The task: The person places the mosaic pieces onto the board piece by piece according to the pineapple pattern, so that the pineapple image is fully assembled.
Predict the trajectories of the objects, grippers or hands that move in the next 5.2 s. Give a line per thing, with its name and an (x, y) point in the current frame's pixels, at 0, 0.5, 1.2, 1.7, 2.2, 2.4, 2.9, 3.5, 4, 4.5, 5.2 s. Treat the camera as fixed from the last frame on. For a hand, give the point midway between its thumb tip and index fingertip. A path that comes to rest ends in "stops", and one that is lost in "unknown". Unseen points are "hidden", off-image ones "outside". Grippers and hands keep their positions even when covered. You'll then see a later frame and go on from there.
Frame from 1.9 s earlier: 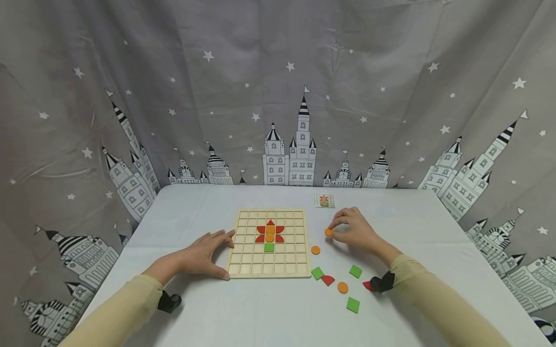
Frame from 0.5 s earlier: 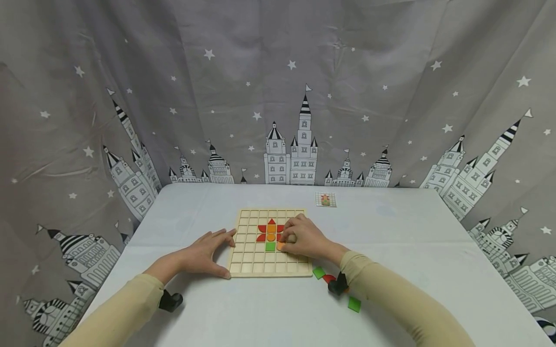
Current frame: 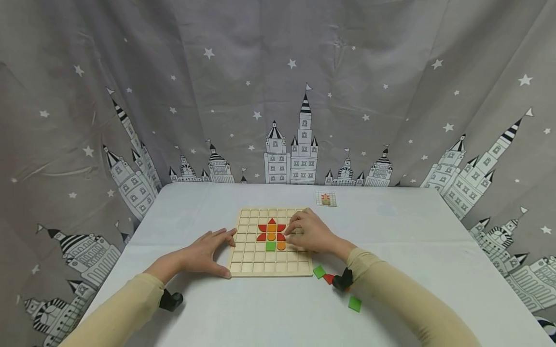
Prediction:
orange round mosaic piece: (317, 249) (317, 249) (317, 249) (317, 248) (317, 249) (317, 249) (315, 246) (280, 240) (262, 245) stops
right hand: (277, 238) (295, 231) (307, 247) (307, 248) (307, 248) (307, 249) (306, 246) (271, 240) (253, 245) (251, 246) (260, 233)

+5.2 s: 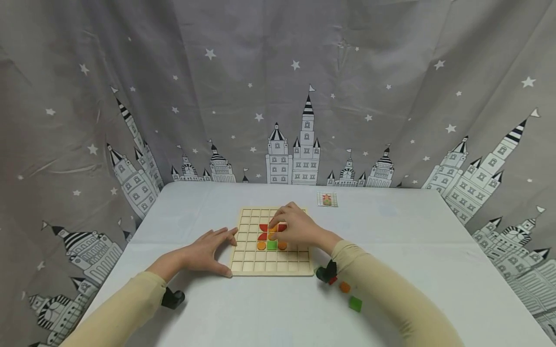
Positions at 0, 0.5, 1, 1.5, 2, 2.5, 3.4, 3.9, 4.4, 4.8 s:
orange round mosaic piece: (345, 286) (345, 286) (345, 286) (345, 286) (345, 286) (347, 286) (344, 280) (344, 281) (320, 258) (293, 243)
right hand: (262, 233) (291, 227) (315, 239) (335, 265) (337, 282) (336, 286) (334, 279) (332, 279) (310, 257) (283, 244)

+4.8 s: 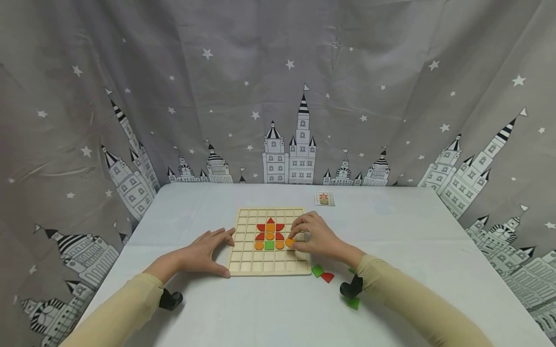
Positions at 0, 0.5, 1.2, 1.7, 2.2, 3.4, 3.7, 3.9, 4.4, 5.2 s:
orange round mosaic piece: (290, 242) (270, 253) stops
green square mosaic piece: (356, 270) (356, 270) (356, 270) (356, 270) (356, 270) (354, 266) (353, 261) (353, 261) (353, 261) (348, 258)
right hand: (280, 243) (261, 253) (260, 255) (277, 236) (303, 245) (344, 264) (344, 260) (346, 260) (345, 261) (340, 258)

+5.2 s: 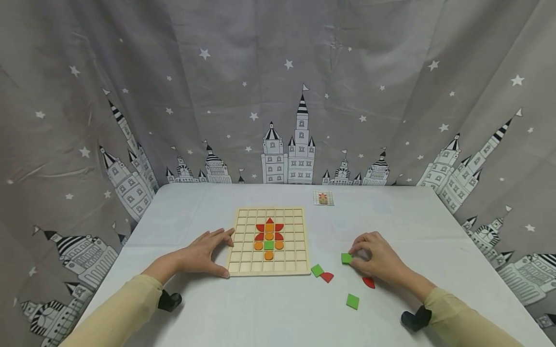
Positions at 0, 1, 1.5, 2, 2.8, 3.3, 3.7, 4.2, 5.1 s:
green square mosaic piece: (347, 258) (282, 255) stops
right hand: (339, 258) (275, 255) (272, 255) (279, 249) (309, 261) (309, 268) (308, 270) (316, 268) (317, 267)

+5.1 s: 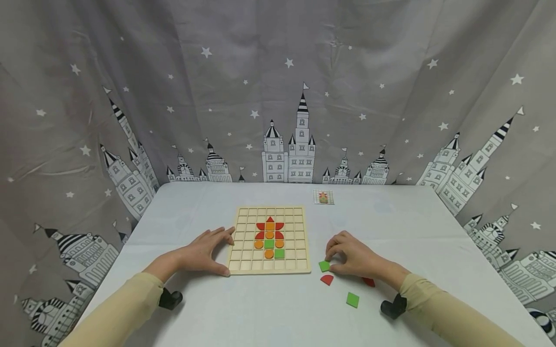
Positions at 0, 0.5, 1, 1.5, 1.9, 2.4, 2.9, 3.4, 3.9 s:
green square mosaic piece: (324, 266) (303, 253) (274, 247) (259, 252) stops
right hand: (318, 265) (298, 252) (269, 247) (254, 251) (253, 253) (253, 253) (269, 238) (293, 239) (321, 256)

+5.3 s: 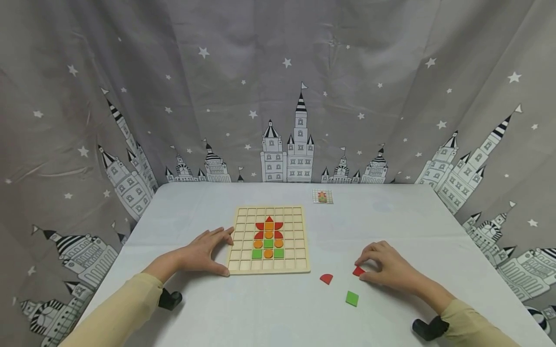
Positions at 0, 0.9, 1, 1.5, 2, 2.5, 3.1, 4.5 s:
red quarter-circle mosaic piece: (359, 272) (356, 267) (356, 267) (354, 265) (327, 254) (285, 259) (279, 262) (278, 263)
right hand: (347, 270) (341, 269) (341, 268) (339, 267) (312, 256) (272, 261) (266, 263) (311, 257)

